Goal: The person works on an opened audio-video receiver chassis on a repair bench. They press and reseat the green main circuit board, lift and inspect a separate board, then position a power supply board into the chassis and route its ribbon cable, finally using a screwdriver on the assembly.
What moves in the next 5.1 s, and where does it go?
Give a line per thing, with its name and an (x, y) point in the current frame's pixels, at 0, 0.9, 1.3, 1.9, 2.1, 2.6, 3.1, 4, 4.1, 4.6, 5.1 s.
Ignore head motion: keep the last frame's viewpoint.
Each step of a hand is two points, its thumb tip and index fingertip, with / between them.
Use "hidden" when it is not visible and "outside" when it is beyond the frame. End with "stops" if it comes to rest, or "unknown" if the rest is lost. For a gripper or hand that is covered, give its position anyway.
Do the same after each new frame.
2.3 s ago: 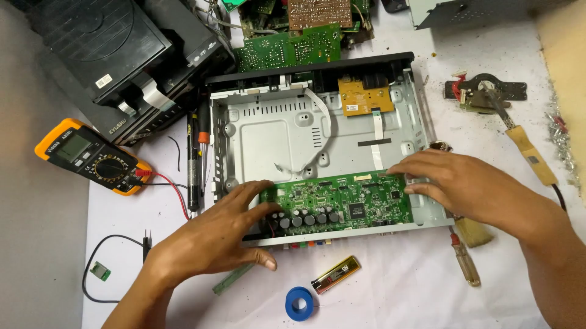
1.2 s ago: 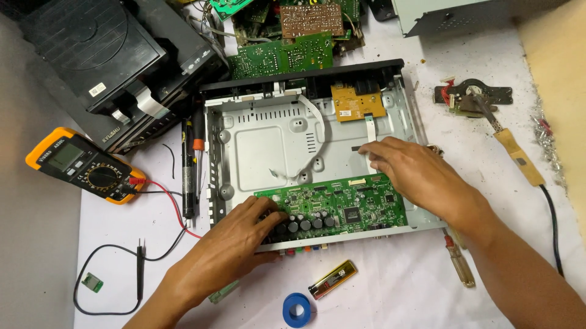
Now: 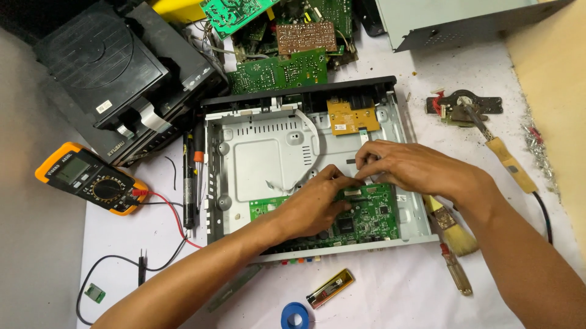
short white ribbon cable with blue ends: (365, 140) (367, 155) (367, 157) (365, 164) stops
left hand: (347, 207)/(356, 184) (353, 214)/(360, 185) (343, 226)/(353, 191) (255, 279)/(258, 238) (268, 270)/(271, 235) (269, 271)/(272, 229) (266, 267)/(270, 227) (322, 269)/(322, 225) (324, 270)/(322, 226) (323, 264)/(322, 226) (322, 265)/(322, 226)
right hand: (379, 180)/(354, 183) (379, 188)/(362, 183) (379, 191)/(362, 181) (378, 196)/(356, 168) (373, 197)/(356, 167) (377, 199)/(353, 173) (389, 203)/(366, 176) (374, 190)/(373, 185) stops

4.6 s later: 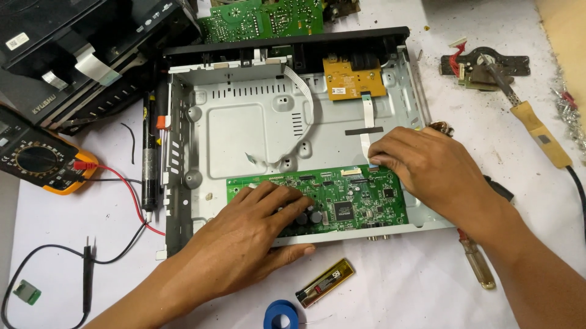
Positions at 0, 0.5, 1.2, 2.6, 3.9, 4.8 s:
yellow-handled paintbrush: (465, 215) (465, 215) (465, 215) (465, 215) (526, 213) (523, 180)
stubby black-handled screwdriver: (498, 188) (498, 188) (498, 188) (498, 188) (498, 188) (495, 200)
left hand: (312, 251)/(312, 202) (311, 251)/(312, 203) (312, 250)/(311, 204) (305, 250)/(310, 202) (290, 250)/(295, 197) (296, 249)/(301, 199)
right hand: (378, 161)/(374, 154) (377, 158)/(375, 155) (378, 157)/(375, 155) (483, 113)/(494, 115) (506, 215)/(549, 223) (482, 166)/(491, 161)

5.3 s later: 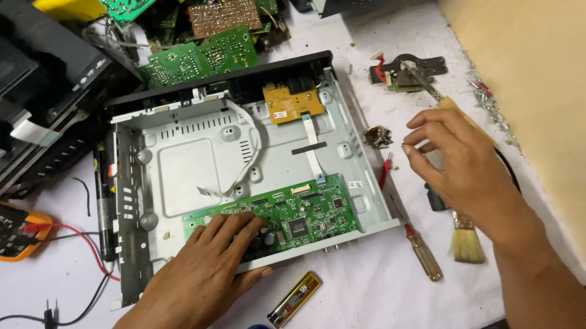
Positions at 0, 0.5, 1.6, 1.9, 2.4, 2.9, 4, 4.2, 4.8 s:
right hand: (411, 147)/(411, 146) (351, 191)/(333, 183) (356, 181)/(333, 184) (362, 181)/(332, 184) (339, 190)/(340, 187) (358, 173)/(335, 184) (352, 179)/(337, 183) (344, 190)/(335, 182) (341, 189)/(337, 182)

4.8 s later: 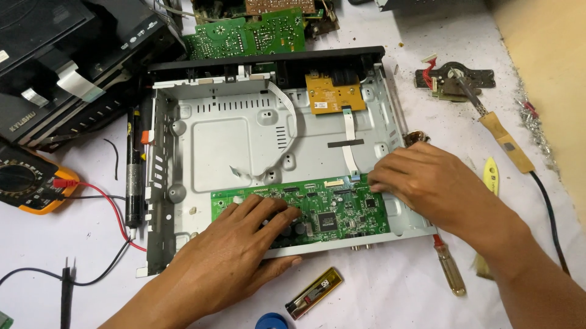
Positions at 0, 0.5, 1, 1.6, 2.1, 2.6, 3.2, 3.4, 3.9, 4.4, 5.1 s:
stubby black-handled screwdriver: hidden hidden hidden hidden hidden (467, 203) (449, 166) (421, 166) (403, 167) (395, 177) (398, 175)
right hand: (375, 189)/(372, 181) (384, 183)/(370, 180) (380, 189)/(375, 181) (378, 193)/(370, 179) (384, 190)/(364, 182) (465, 199)/(490, 210) (449, 176)/(445, 151) (423, 167)/(419, 156) (407, 165)/(402, 159) (397, 181)/(385, 169) (381, 185)/(402, 176)

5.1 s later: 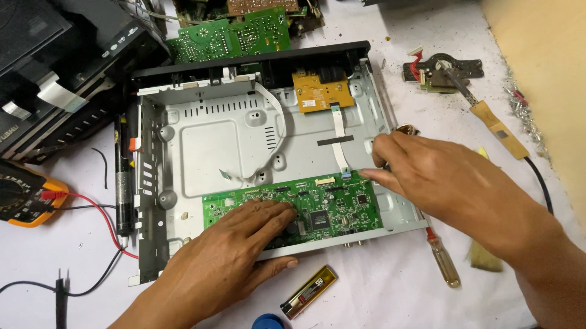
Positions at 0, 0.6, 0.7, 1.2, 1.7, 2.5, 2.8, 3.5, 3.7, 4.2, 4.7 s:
stubby black-handled screwdriver: (387, 168) (375, 173) (374, 167) (383, 164) (380, 170) (385, 175) (378, 174) (383, 172) (381, 173) stops
right hand: (371, 179)/(392, 169) (374, 189)/(377, 177) (354, 179)/(390, 168) (410, 176)/(388, 188) (372, 190)/(370, 159) (396, 196)/(384, 190) (369, 191)/(388, 179) (382, 183)/(385, 167) (353, 180)/(390, 173) (378, 192)/(374, 175) (375, 194)/(382, 171)

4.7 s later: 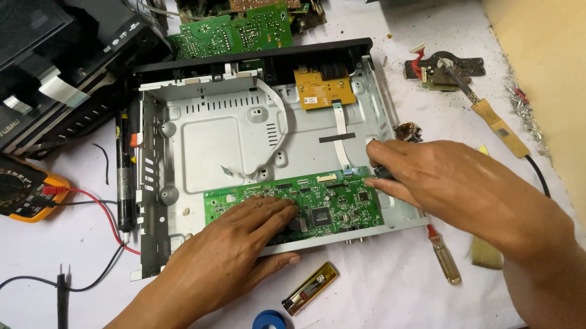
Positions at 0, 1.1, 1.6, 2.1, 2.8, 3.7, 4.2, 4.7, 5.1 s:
stubby black-handled screwdriver: (381, 172) hidden hidden hidden (380, 169) (443, 170) (443, 163) (348, 175) (233, 190)
left hand: (298, 259)/(296, 210) (296, 258)/(293, 209) (295, 258)/(293, 210) (297, 259)/(293, 209) (297, 260)/(294, 209) (197, 304)/(193, 204) (217, 285)/(202, 203) (222, 283)/(200, 209) (220, 282)/(194, 209)
right hand: (376, 191)/(384, 168) (406, 158)/(398, 177) (399, 156)/(392, 170) (397, 158)/(394, 172) (374, 186)/(408, 170) (425, 177)/(430, 162) (425, 166)/(427, 152) unknown

